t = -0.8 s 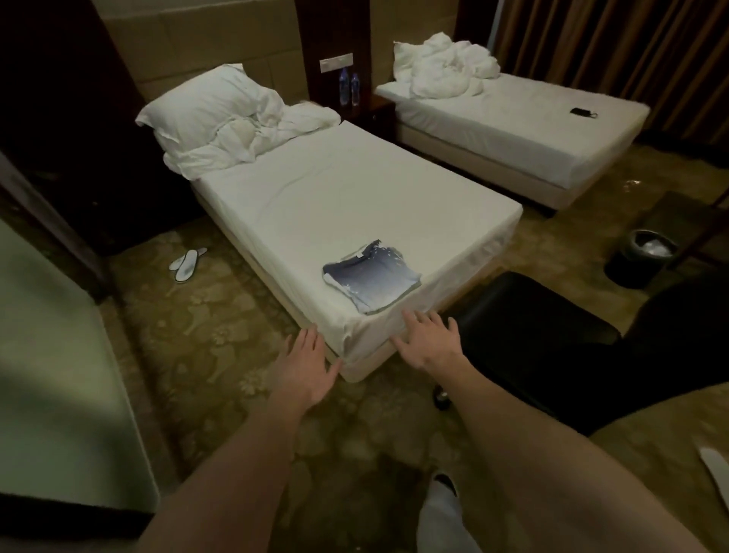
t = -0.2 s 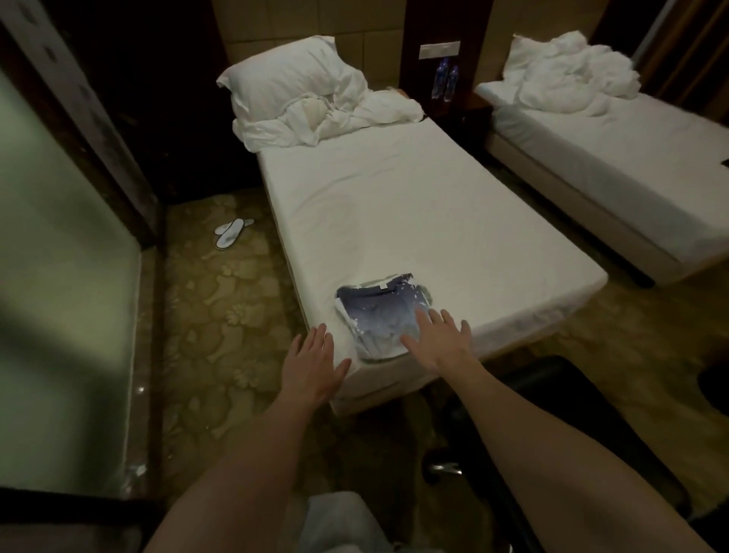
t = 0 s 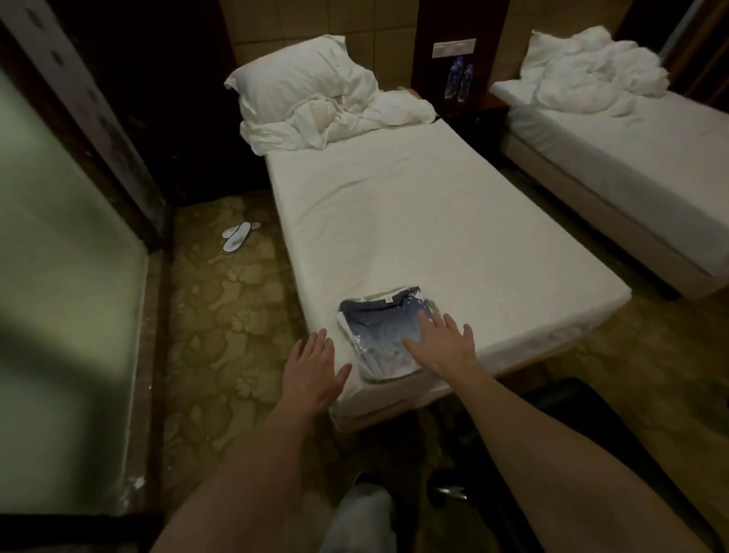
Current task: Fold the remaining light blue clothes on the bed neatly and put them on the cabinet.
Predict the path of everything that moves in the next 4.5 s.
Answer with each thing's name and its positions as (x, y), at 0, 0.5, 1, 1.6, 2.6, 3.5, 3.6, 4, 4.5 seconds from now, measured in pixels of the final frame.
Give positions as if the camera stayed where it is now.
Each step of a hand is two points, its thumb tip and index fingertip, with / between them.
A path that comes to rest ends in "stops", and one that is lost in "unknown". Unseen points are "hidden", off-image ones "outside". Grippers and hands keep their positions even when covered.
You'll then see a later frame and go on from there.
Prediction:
stack of folded clothes with blue gradient shirt on top: (387, 333) (387, 333) (387, 333) (394, 335) (315, 344) outside outside hidden hidden
left hand: (350, 359)/(329, 329) (365, 304)/(345, 285) (379, 314)/(358, 297) (376, 327)/(351, 336) (292, 346)/(272, 341) outside outside unknown
right hand: (406, 335)/(423, 309) (417, 294)/(430, 275) (417, 300)/(428, 286) (412, 317)/(436, 318) (326, 311)/(329, 308) outside outside unknown

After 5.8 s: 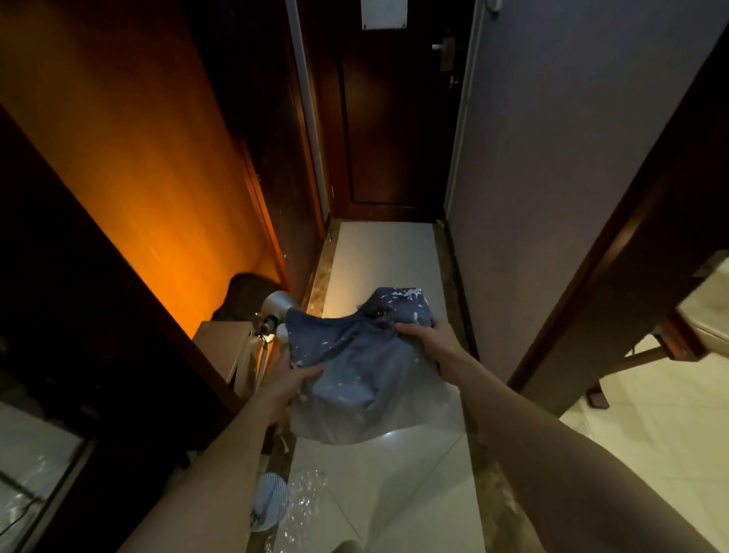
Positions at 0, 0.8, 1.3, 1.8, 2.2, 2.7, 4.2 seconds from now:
stack of folded clothes with blue gradient shirt on top: (363, 367) (336, 226) (316, 200) (270, 212) (253, 221) (253, 261) (250, 307)
left hand: (326, 369)/(316, 342) (315, 223)/(302, 216) (302, 200)/(286, 197) (260, 209)/(245, 219) (253, 225)/(234, 234) (234, 271)/(234, 275) (252, 304)/(230, 308)
right hand: (396, 326)/(405, 321) (354, 203)/(357, 204) (319, 177)/(320, 179) (267, 195)/(266, 198) (248, 204)/(243, 206) (242, 235)/(245, 250) (248, 304)/(237, 295)

